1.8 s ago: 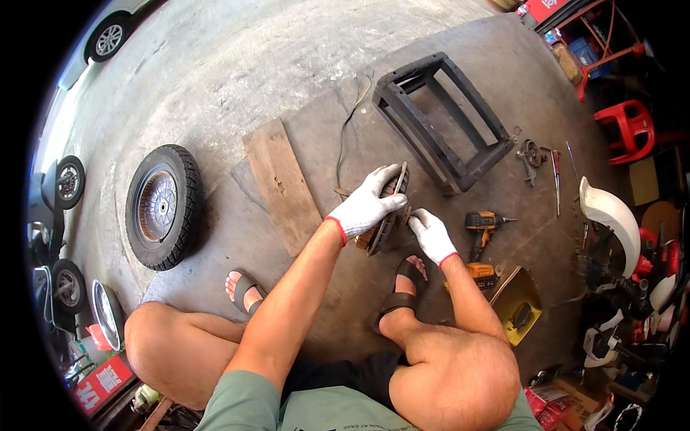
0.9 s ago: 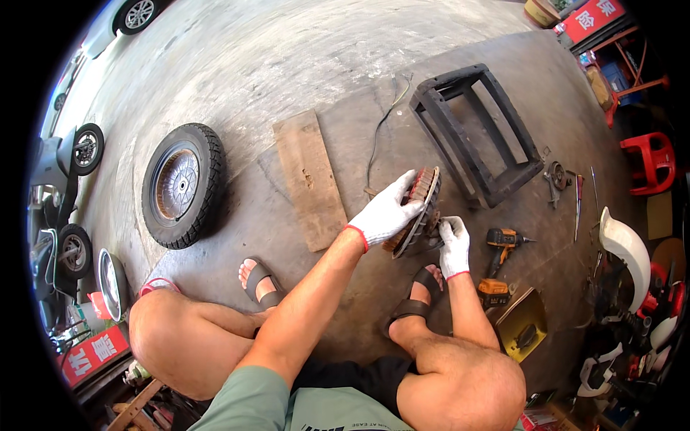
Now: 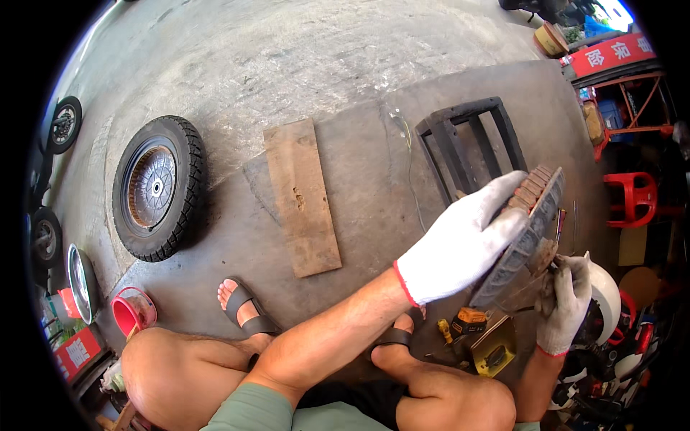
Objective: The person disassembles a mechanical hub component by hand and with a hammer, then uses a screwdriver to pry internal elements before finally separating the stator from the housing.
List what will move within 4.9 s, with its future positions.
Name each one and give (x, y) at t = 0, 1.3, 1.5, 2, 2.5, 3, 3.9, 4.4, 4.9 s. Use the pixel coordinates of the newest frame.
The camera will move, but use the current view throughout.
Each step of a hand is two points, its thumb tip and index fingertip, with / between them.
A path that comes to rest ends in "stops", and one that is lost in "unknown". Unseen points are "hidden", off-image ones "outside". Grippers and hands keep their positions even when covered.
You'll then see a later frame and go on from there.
ribbed hub motor stator with axle: (523, 239) (511, 153) (507, 156) (493, 171) (475, 183) stops
black plastic stool: (470, 151) (477, 179) (478, 181) (459, 193) (446, 202) stops
left hand: (521, 214)/(515, 177) (461, 152)/(438, 152) (462, 155)/(443, 160) (444, 206)/(433, 204) (435, 223)/(423, 219) (429, 216)/(421, 218) stops
right hand: (565, 263)/(561, 263) (541, 138)/(541, 146) (537, 142)/(537, 148) (523, 161)/(526, 164) (507, 177)/(511, 179) stops

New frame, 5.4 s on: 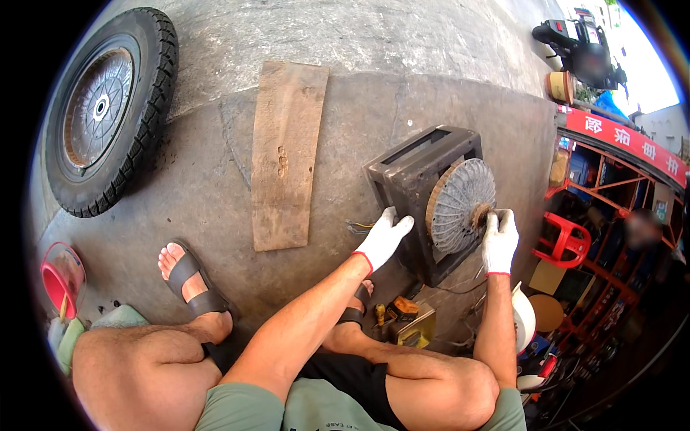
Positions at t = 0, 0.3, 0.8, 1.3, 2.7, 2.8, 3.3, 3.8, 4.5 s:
ribbed hub motor stator with axle: (461, 206) (461, 206) (473, 229) (401, 284) (286, 229) (288, 231) (285, 241) (261, 201) (273, 215)
black plastic stool: (420, 199) (420, 198) (436, 199) stops
left hand: (412, 218)/(391, 206) (413, 219)/(392, 206) (393, 242)/(397, 242) (397, 200)/(404, 204) (310, 208)/(294, 172) (311, 218)/(294, 180) (292, 201)/(284, 166) (278, 148)/(266, 119) (290, 167)/(276, 135)
right hand: (493, 212)/(495, 215) (493, 212)/(493, 216) (513, 243)/(509, 246) (468, 289)/(463, 286) (328, 210)/(316, 209) (329, 209)/(317, 208) (401, 209)/(381, 210) (472, 330)/(469, 324) (371, 343)/(361, 335)

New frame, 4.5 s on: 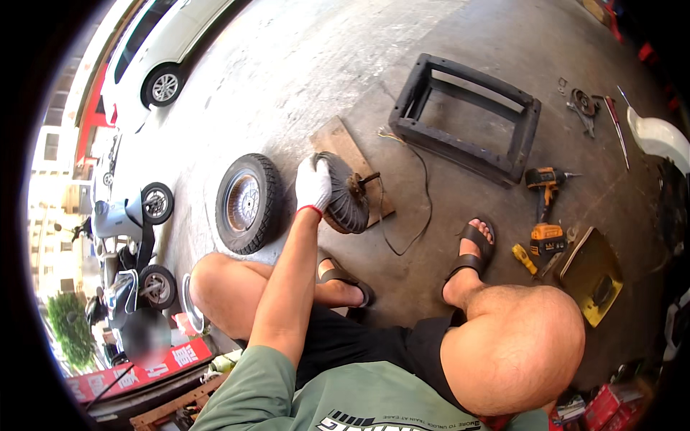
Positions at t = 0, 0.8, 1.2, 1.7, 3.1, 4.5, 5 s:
wooden-handled sledge hammer: hidden (578, 222) (431, 186) (412, 189) (411, 189) (422, 170) (408, 185)
left hand: (322, 159)/(316, 154) (326, 160)/(318, 155) (325, 171)/(312, 164) (322, 172)/(311, 164) (320, 171)/(309, 164) stops
right hand: (567, 323)/(555, 320) (581, 197)/(583, 184) (420, 193)/(425, 189) (401, 198)/(407, 193) (400, 201)/(406, 195) (412, 183)/(417, 176) (401, 195)/(406, 190)

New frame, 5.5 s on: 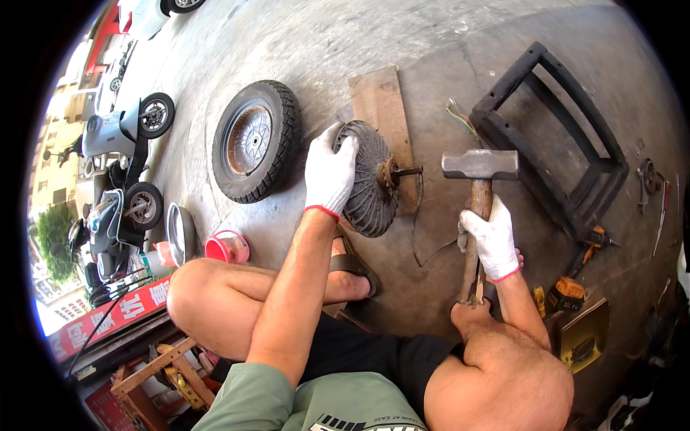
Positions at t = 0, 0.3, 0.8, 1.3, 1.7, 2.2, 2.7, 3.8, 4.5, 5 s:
ribbed hub motor stator with axle: (369, 179) (368, 179) (361, 179) (360, 181) (359, 185) (357, 183) (358, 183) (357, 184) (362, 182) (347, 190)
wooden-handled sledge hammer: (481, 201) (463, 198) (457, 199) (481, 200) (468, 200) (462, 191) (555, 192) (471, 190) (478, 194) (468, 199)
left hand: (352, 138)/(341, 127) (350, 141)/(337, 126) (344, 136)/(336, 128) (343, 144)/(335, 131) (341, 158)/(328, 136) (340, 153)/(328, 137) (340, 152)/(328, 135) (336, 151)/(324, 136) (350, 145)/(337, 130) (334, 173)/(317, 147)
right hand: (463, 214)/(472, 208) (450, 212)/(457, 204) (459, 207)/(466, 201) (464, 211)/(472, 205) (451, 212)/(459, 204) (446, 207)/(454, 199) (525, 198)/(529, 184) (457, 206)/(465, 194) (459, 208)/(467, 203) (453, 212)/(460, 203)

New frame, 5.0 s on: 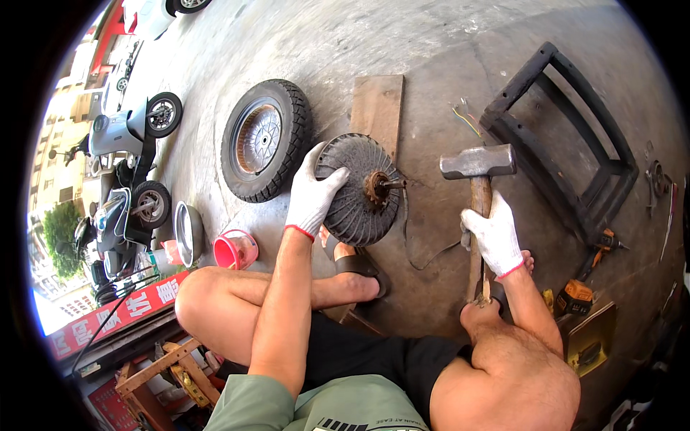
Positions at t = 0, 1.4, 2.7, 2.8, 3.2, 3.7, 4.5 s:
ribbed hub motor stator with axle: (359, 190) (336, 173) (354, 167) (369, 169) (387, 166) (387, 144) (396, 133)
wooden-handled sledge hammer: (481, 200) (494, 230) (494, 230) (494, 230) (494, 230) (494, 230) (489, 222)
wooden plank: (374, 143) (374, 143) (411, 161) (413, 162) (420, 166) stops
left hand: (346, 172)/(328, 146) (318, 164)/(297, 134) (343, 163)/(321, 130) (359, 162)/(337, 129) (380, 153)/(358, 119) (375, 116)/(352, 94) (399, 100)/(371, 75)
right hand: (465, 213)/(473, 205) (570, 183)/(548, 177) (433, 184)/(420, 163) (444, 187)/(435, 165) (505, 234)/(507, 218) (503, 245)/(510, 235) (482, 211)/(480, 209)

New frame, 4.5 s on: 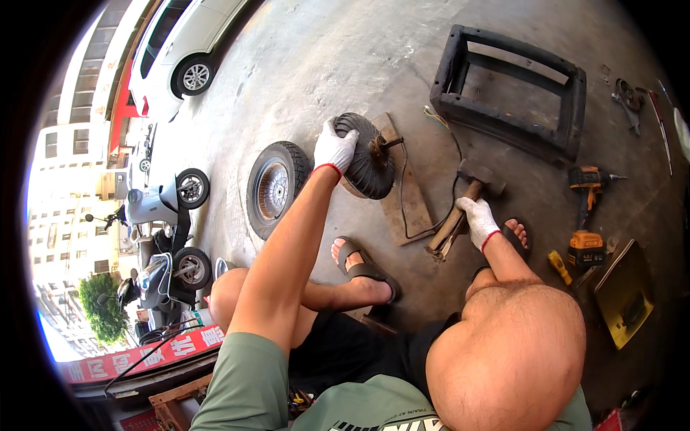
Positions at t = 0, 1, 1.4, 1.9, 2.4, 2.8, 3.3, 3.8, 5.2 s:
wooden-handled sledge hammer: (466, 205) (505, 186) (523, 137) (467, 153) (439, 152) (512, 118) (461, 146) (431, 156) (438, 162)
left hand: (356, 130)/(334, 119) (357, 135)/(342, 119) (355, 137)/(339, 121) (355, 138)/(336, 122) (352, 140)/(334, 126) (351, 141)/(334, 127) (342, 143)/(327, 133) (347, 139)/(334, 127) (342, 140)/(333, 129)
right hand: (459, 198)/(462, 200) (499, 195)/(499, 190) (521, 135)/(518, 136) (460, 170)/(465, 164) (435, 172)/(441, 164) (491, 135)/(496, 125) (454, 166)/(460, 159) (428, 179)/(435, 169) (433, 184)/(439, 176)

